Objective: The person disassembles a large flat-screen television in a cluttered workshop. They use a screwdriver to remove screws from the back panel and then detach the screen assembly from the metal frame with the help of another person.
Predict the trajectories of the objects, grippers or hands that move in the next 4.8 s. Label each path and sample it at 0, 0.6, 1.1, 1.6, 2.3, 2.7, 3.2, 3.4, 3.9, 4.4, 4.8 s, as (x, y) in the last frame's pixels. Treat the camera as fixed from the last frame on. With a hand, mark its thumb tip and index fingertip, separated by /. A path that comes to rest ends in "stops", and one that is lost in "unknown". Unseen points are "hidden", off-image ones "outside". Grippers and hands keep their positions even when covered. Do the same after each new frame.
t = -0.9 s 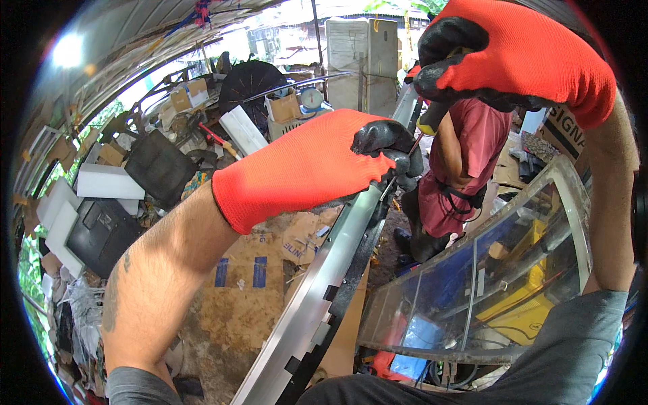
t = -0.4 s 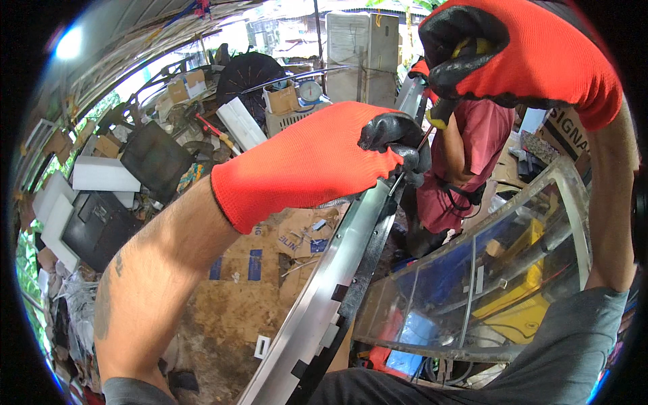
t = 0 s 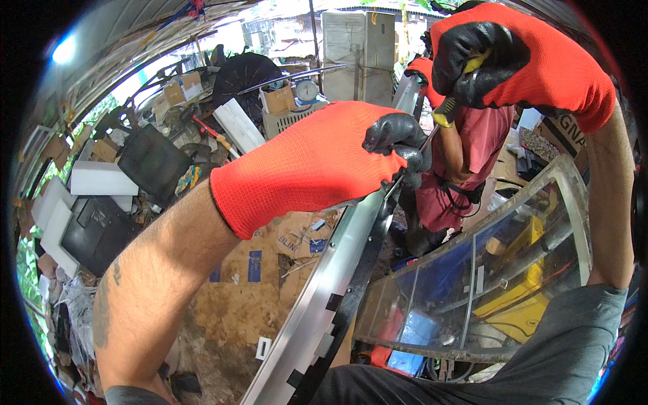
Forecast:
yellow and black screwdriver: (443, 116) (433, 115) (438, 120) (419, 109) (431, 116) (436, 116) (434, 112) (438, 113) (442, 113) (449, 124) (457, 86)
large flat-screen television: (349, 253) (346, 247) (348, 250) (344, 247) (351, 250) (350, 250) (350, 255) (352, 256) (343, 242) (349, 244) (352, 232)
left hand: (397, 167)/(409, 155) (384, 168)/(397, 156) (385, 168)/(397, 155) (380, 169)/(388, 153) (395, 179)/(400, 163) (392, 179)/(391, 156) (408, 165)/(429, 150) (409, 162)/(430, 145) (390, 159)/(400, 143) (397, 173)/(401, 163) (391, 141)/(401, 127)
right hand: (488, 116)/(458, 92) (474, 65)/(465, 72) (490, 106)/(449, 79) (436, 67)/(449, 56) (491, 105)/(464, 83) (466, 92)/(455, 77) (475, 103)/(439, 71) (483, 102)/(444, 71) (482, 90)/(444, 65) (505, 122)/(452, 85) (502, 70)/(476, 48)

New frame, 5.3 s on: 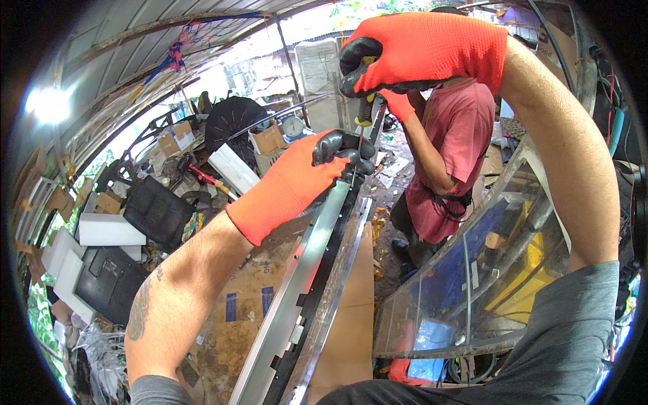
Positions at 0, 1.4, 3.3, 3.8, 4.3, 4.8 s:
yellow and black screwdriver: (363, 118) (377, 123) (371, 119) (547, 347) (559, 396) outside
large flat-screen television: (326, 245) (336, 250) (326, 283) (343, 294) (341, 286) (341, 283)
left hand: (350, 161)/(357, 154) (361, 165)/(368, 159) (352, 169)/(354, 153) (336, 172)/(328, 145) (319, 170)/(309, 160) (281, 168)/(286, 153)
right hand: (365, 91)/(360, 69) (376, 87)/(369, 64) (408, 116)/(364, 106) unknown

